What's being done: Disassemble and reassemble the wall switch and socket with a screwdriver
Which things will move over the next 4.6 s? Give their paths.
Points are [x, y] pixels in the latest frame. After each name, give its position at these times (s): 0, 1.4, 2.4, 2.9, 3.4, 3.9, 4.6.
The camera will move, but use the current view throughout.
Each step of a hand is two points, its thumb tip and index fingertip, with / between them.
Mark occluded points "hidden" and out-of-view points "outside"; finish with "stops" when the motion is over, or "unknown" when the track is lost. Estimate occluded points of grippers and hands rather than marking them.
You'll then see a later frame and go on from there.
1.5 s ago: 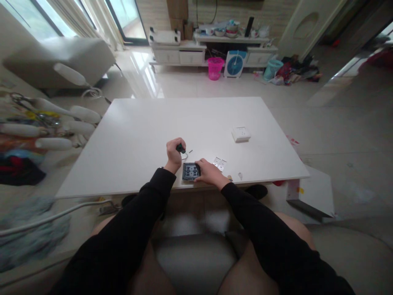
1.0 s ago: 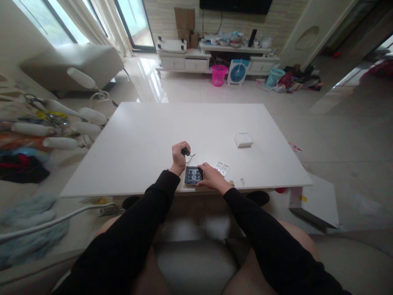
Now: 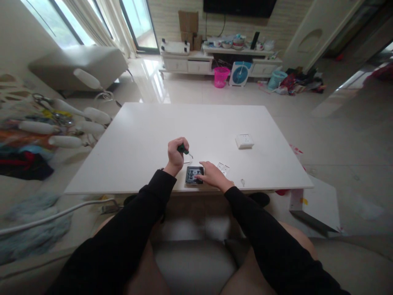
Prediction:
green-handled screwdriver: [185, 152] [178, 150] [176, 151] [176, 152] [176, 154] [174, 157] [176, 160]
left hand: [183, 139]/[186, 150] [158, 126]/[164, 144] [161, 124]/[164, 143] [165, 125]/[164, 143] [170, 127]/[168, 145] [175, 133]/[170, 149] [182, 144]/[178, 158]
right hand: [196, 177]/[198, 164] [198, 160]/[198, 162] [197, 162]/[196, 162] [194, 164]/[195, 165] [195, 168]/[194, 164] [192, 185]/[193, 167] [195, 186]/[193, 170]

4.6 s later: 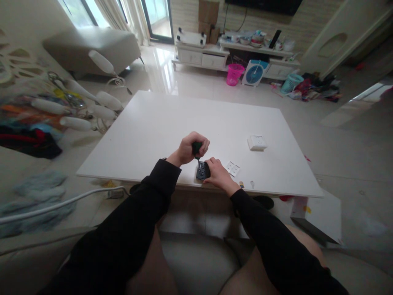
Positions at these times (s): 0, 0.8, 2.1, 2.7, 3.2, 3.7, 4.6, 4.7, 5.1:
green-handled screwdriver: [197, 154] [200, 155] [204, 159] stops
left hand: [206, 138]/[199, 152] [209, 140]/[203, 154] [215, 148]/[207, 160] [214, 145]/[209, 156] [214, 145]/[209, 156] [214, 145]/[210, 156] [214, 147]/[212, 156] stops

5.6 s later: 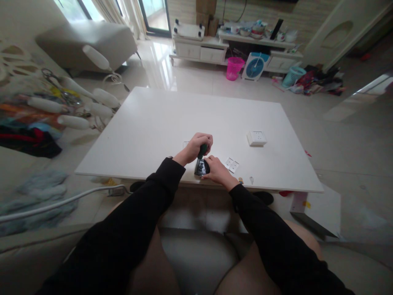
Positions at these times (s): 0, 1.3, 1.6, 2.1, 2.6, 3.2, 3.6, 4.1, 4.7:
left hand: [210, 144]/[208, 148] [209, 144]/[206, 147] [211, 147]/[201, 149] [214, 144]/[207, 148] [208, 141]/[207, 148] [210, 145]/[207, 149] [215, 145]/[208, 148] [210, 136]/[206, 148] [210, 138]/[206, 144]

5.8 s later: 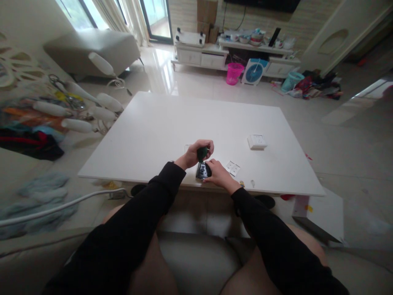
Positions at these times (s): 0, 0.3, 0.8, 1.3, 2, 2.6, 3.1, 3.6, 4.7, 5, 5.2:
left hand: [211, 143]/[209, 153] [212, 142]/[208, 150] [210, 138]/[210, 148] [212, 140]/[206, 148] [210, 143]/[205, 147] [210, 134]/[212, 143] [214, 142]/[211, 148] [213, 144]/[211, 151] [211, 139]/[212, 147] [210, 138]/[208, 149] [210, 142]/[208, 151]

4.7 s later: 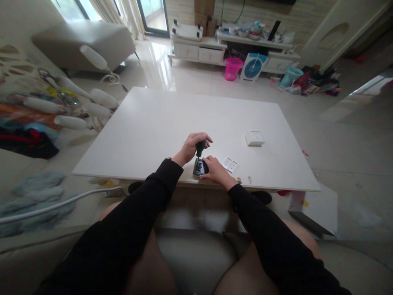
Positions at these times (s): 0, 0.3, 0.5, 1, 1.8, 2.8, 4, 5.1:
left hand: [207, 135]/[209, 143] [206, 134]/[205, 145] [207, 138]/[204, 147] [203, 144]/[208, 141] [207, 147]/[207, 140] [202, 141]/[202, 141] [217, 148]/[210, 158] [208, 144]/[203, 150]
right hand: [200, 178]/[201, 164] [200, 178]/[201, 164] [200, 178]/[201, 164] [198, 163]/[198, 152] [197, 170]/[199, 156] [203, 177]/[205, 165] stops

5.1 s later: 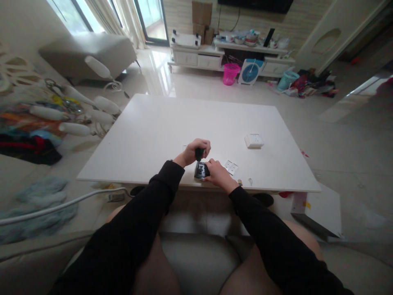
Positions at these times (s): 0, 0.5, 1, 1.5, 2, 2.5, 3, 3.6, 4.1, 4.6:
green-handled screwdriver: [198, 157] [207, 157] [196, 154] [210, 159] [195, 152] [197, 155] [190, 153] [175, 168] stops
white socket faceplate: [231, 167] [231, 167] [231, 167] [231, 167] [231, 167] [231, 167] [231, 167] [229, 166] [225, 166] [223, 161]
left hand: [208, 148]/[204, 153] [212, 142]/[212, 156] [205, 139]/[201, 154] [212, 142]/[211, 159] [202, 134]/[199, 152] [205, 139]/[200, 154] [194, 158]/[191, 157] [187, 171]/[188, 166] [186, 172]/[189, 167] [185, 168]/[189, 164]
right hand: [205, 180]/[204, 168] [204, 180]/[205, 167] [204, 179]/[205, 168] [204, 180]/[205, 167] [204, 180]/[205, 168] [204, 180]/[205, 168] [207, 179]/[204, 162] [232, 167]/[229, 164] [226, 170]/[225, 163] [221, 167]/[219, 154]

